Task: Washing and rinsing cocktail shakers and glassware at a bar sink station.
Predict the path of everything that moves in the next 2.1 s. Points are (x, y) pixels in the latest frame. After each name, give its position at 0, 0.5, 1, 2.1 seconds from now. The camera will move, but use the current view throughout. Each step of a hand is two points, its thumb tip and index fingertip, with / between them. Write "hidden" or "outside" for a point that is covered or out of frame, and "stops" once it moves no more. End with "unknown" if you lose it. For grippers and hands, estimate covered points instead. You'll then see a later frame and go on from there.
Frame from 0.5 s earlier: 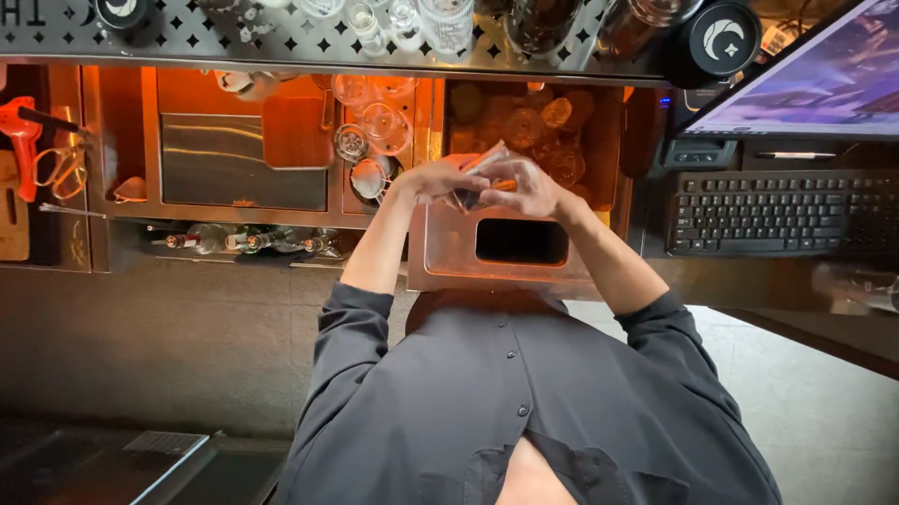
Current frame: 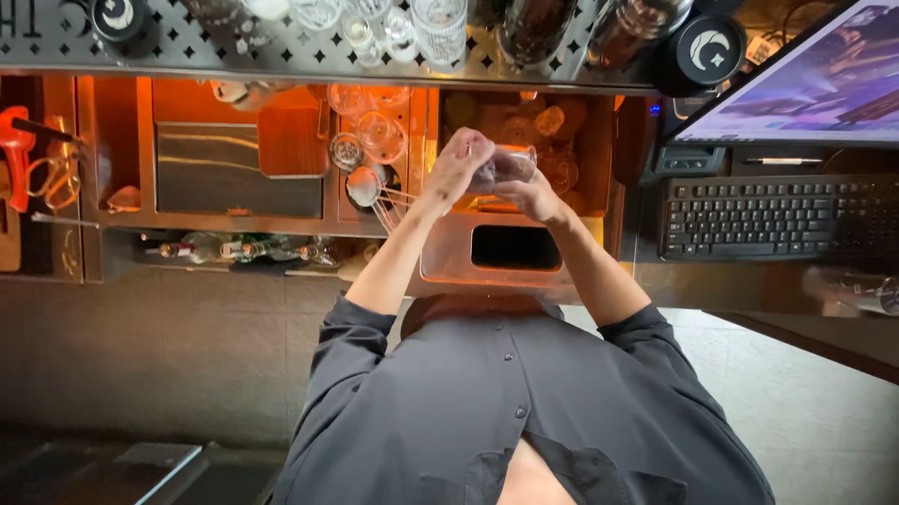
left hand: (487, 141)/(492, 144) (493, 136)/(489, 126) (488, 142)/(489, 153) (482, 138)/(489, 141)
right hand: (500, 189)/(480, 155) (513, 155)/(492, 161) (475, 216)/(459, 165) (488, 212)/(476, 167)

